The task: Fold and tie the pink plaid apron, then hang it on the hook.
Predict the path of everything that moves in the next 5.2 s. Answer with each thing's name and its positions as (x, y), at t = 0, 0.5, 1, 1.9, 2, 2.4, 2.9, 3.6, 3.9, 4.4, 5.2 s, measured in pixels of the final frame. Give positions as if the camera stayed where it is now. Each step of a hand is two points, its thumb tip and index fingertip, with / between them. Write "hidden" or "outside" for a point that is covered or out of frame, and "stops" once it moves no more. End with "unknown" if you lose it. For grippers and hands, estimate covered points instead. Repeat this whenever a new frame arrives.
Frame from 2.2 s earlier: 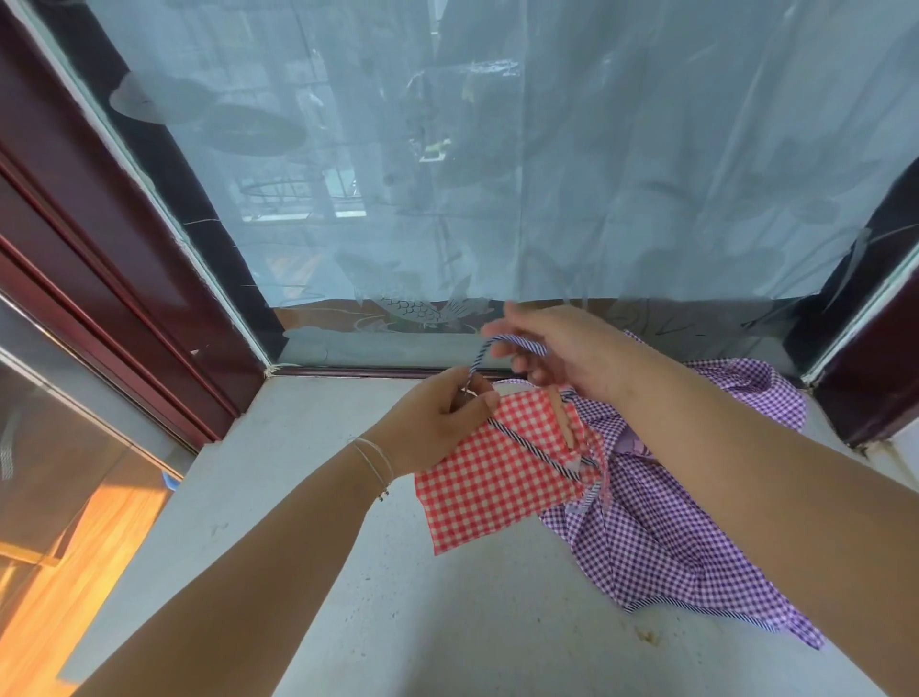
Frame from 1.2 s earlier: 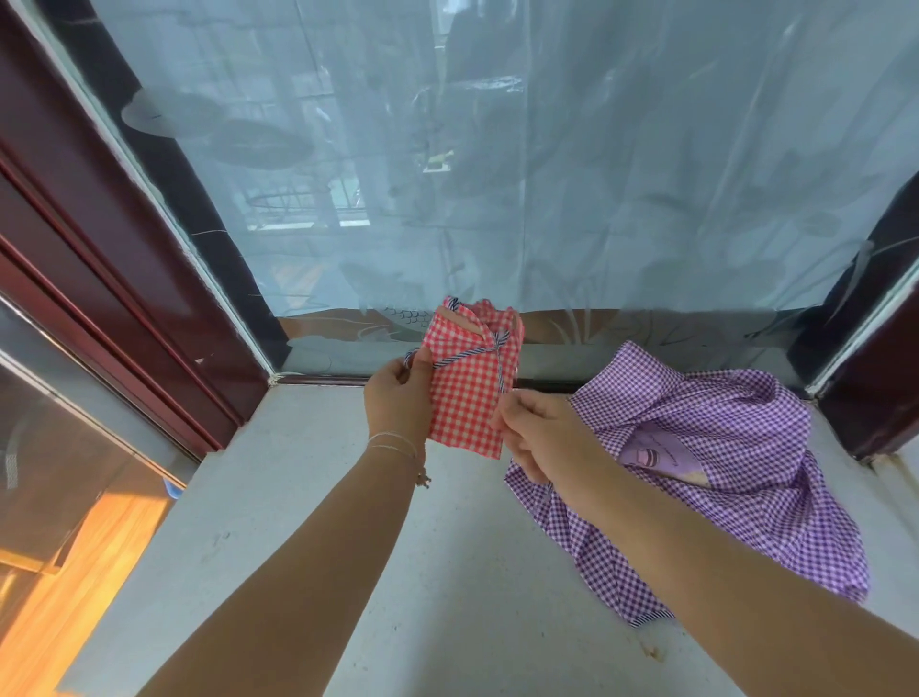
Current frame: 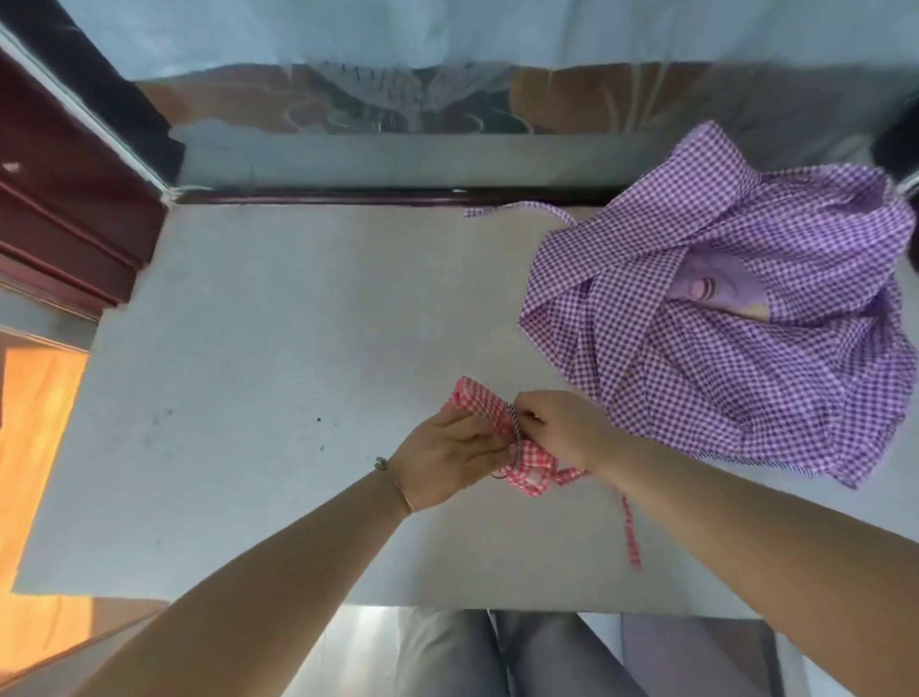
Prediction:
pink plaid apron: (510, 438) (453, 451) (444, 435) (461, 451) (458, 450) (443, 454) (443, 447) (441, 446) (430, 445) (424, 448) (428, 453)
left hand: (494, 448)/(511, 448) (423, 432)/(428, 448) (457, 460)/(458, 445) (449, 437)/(472, 430) (449, 431)/(463, 435) (447, 438)/(460, 446) (430, 428)/(437, 420) (429, 427)/(419, 426) (410, 420)/(384, 431) (365, 424)/(352, 465) (425, 426)/(427, 445)
right hand: (515, 416)/(518, 429) (465, 439)/(471, 448) (459, 454)/(456, 456) (477, 421)/(484, 424) (476, 429)/(480, 431) (456, 450)/(462, 454) (463, 421)/(453, 413) (445, 426)/(450, 433) (442, 427)/(448, 432) (448, 436)/(457, 435) (453, 434)/(458, 430)

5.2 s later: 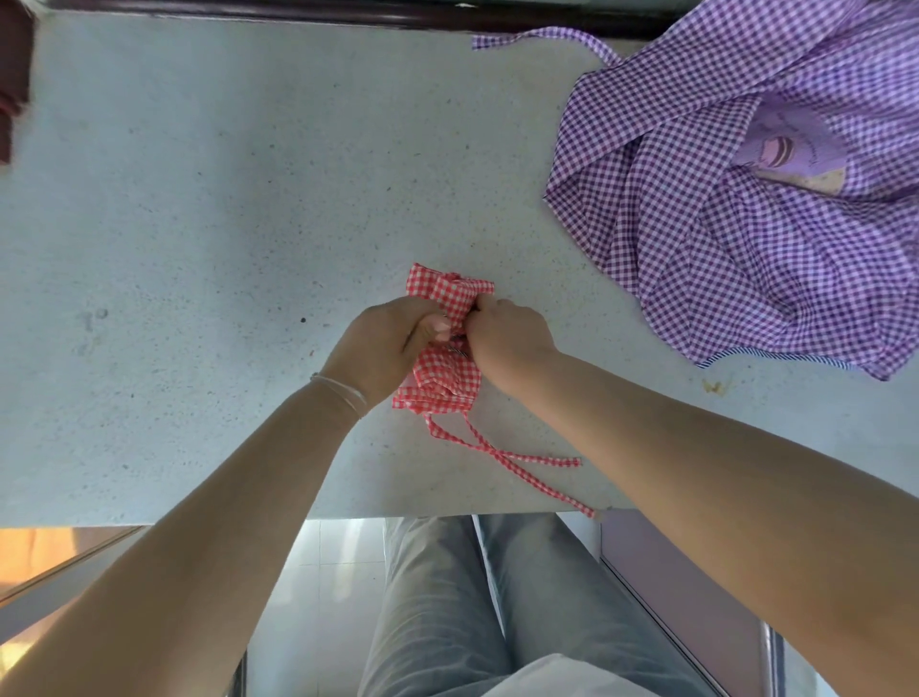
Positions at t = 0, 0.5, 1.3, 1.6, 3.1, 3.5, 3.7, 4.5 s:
pink plaid apron: (447, 345) (430, 340) (429, 344) (422, 345) (431, 340) (449, 344) (442, 333) (513, 257)
left hand: (450, 311)/(447, 336) (416, 338)/(428, 343) (417, 330)/(417, 318) (416, 339)/(415, 324) (386, 335)/(389, 337) (423, 358)/(397, 342) (449, 341)/(430, 347) (488, 306)/(506, 306)
right hand: (474, 322)/(475, 318) (419, 335)/(434, 353) (434, 306)/(430, 315) (431, 337)/(432, 349) (443, 339)/(433, 322) (492, 350)/(508, 389) (474, 356)/(502, 402) (601, 296)/(611, 334)

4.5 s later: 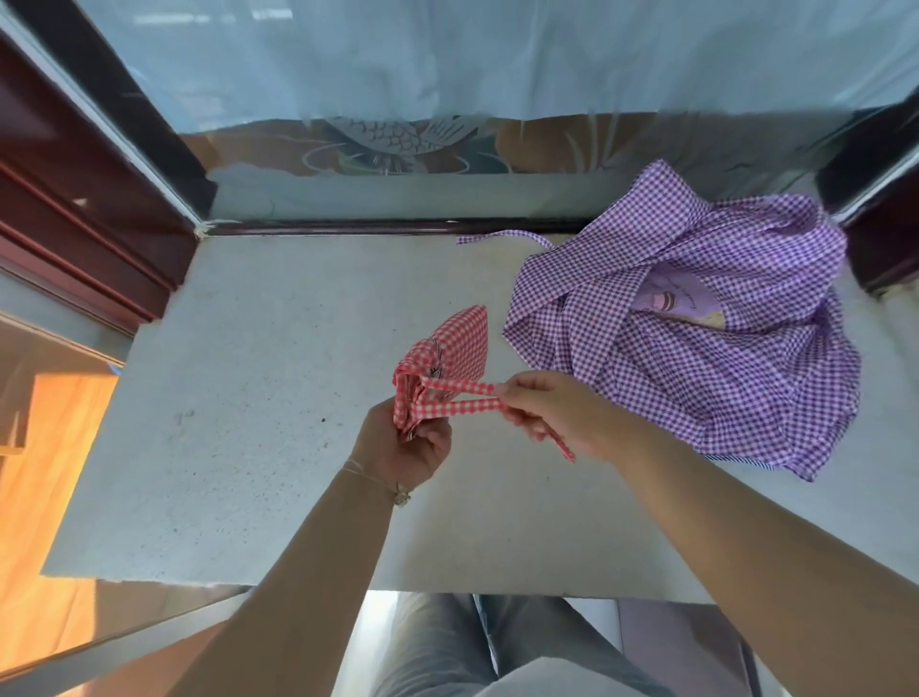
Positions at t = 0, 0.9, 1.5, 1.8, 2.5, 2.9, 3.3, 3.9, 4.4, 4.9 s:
pink plaid apron: (439, 366) (597, 282) (892, 218) outside hidden hidden hidden hidden hidden hidden
left hand: (430, 398)/(436, 396) (569, 279)/(568, 276) (910, 244)/(807, 190) outside unknown
right hand: (494, 390)/(503, 415) (634, 280)/(644, 276) (862, 265)/(859, 274) outside unknown

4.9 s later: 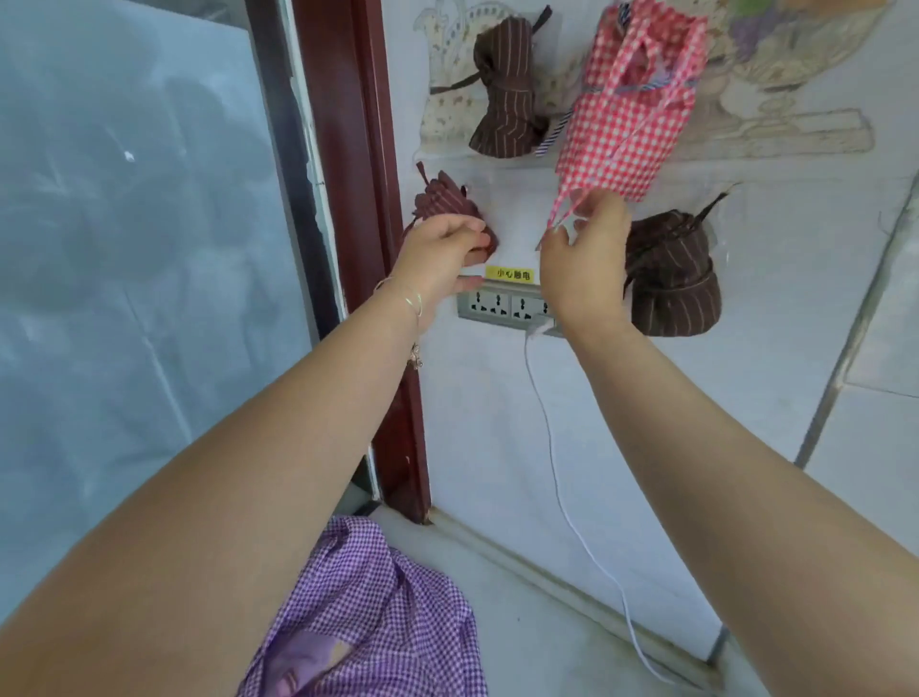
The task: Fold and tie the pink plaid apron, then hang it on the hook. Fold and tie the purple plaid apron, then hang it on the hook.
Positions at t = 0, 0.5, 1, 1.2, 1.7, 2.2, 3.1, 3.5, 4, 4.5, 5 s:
purple plaid apron: (366, 625) (366, 625) (295, 685) (297, 690) (274, 687) outside outside outside outside outside outside
left hand: (470, 242)/(478, 238) (305, 547)/(313, 548) outside outside outside outside outside outside outside outside outside
right hand: (551, 244)/(561, 215) (359, 568)/(358, 574) outside outside outside outside/(195, 691) (123, 659)/(127, 652) outside outside outside outside

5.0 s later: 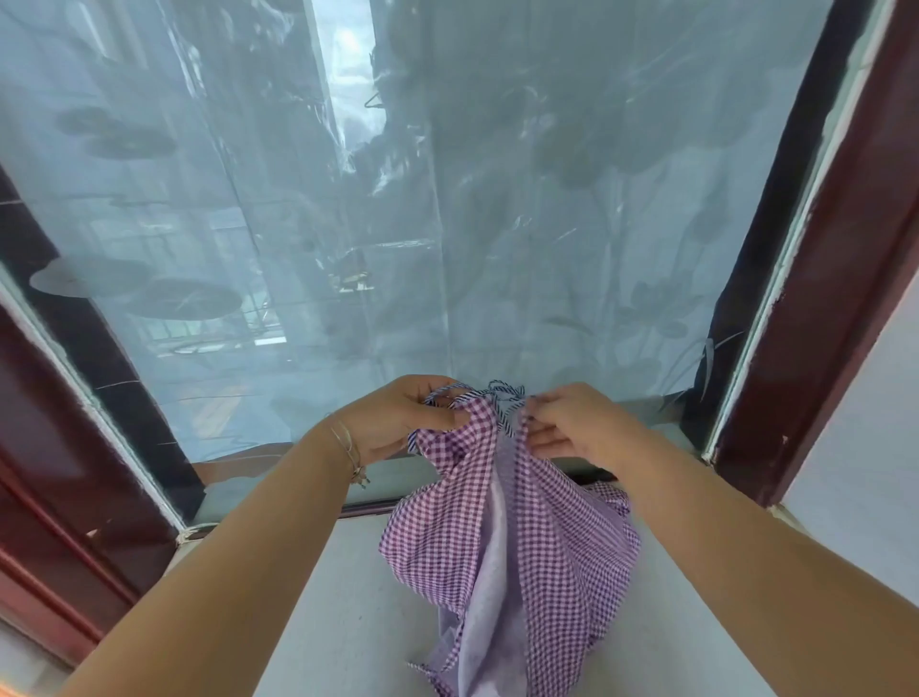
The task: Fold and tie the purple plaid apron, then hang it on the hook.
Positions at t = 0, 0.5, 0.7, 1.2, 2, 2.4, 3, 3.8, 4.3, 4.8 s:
purple plaid apron: (505, 546) (489, 541) (485, 538) (488, 538) (539, 455) (546, 361) (491, 388) (500, 403) (496, 425) (487, 435)
left hand: (464, 424)/(484, 410) (481, 381)/(490, 370) (482, 377)/(482, 366) (489, 371)/(482, 369) (516, 352)/(520, 386) (428, 141)/(406, 156) (382, 182)/(386, 154) (535, 166)/(501, 205) (491, 213)/(495, 248) (491, 230)/(487, 288)
right hand: (525, 410)/(517, 418) (494, 363)/(466, 385) (488, 399)/(476, 388) (492, 388)/(479, 388) (583, 232)/(579, 227) (668, 43)/(659, 48) (615, 140)/(607, 129) (520, 160)/(514, 148) (511, 268)/(493, 274) (502, 284)/(477, 261)

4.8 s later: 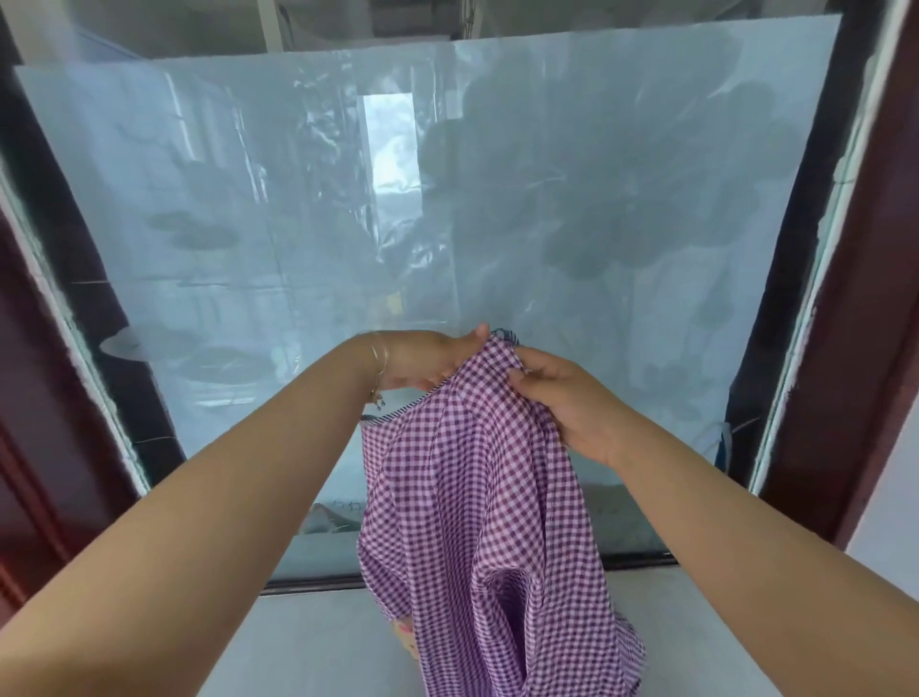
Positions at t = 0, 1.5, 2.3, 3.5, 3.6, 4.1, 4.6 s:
purple plaid apron: (485, 517) (433, 464) (468, 524) (448, 556) (450, 569) (436, 587) (445, 574)
left hand: (494, 327)/(493, 373) (434, 184)/(421, 219) (255, 318)/(257, 329) (221, 410)/(215, 410) (207, 422)/(187, 405) (464, 417)/(436, 446) (419, 388)/(399, 422)
right hand: (503, 373)/(482, 352) (481, 392)/(488, 394) (555, 458)/(581, 464) (540, 409)/(555, 430) (534, 417)/(539, 420) (460, 430)/(464, 429) (597, 462)/(603, 484)

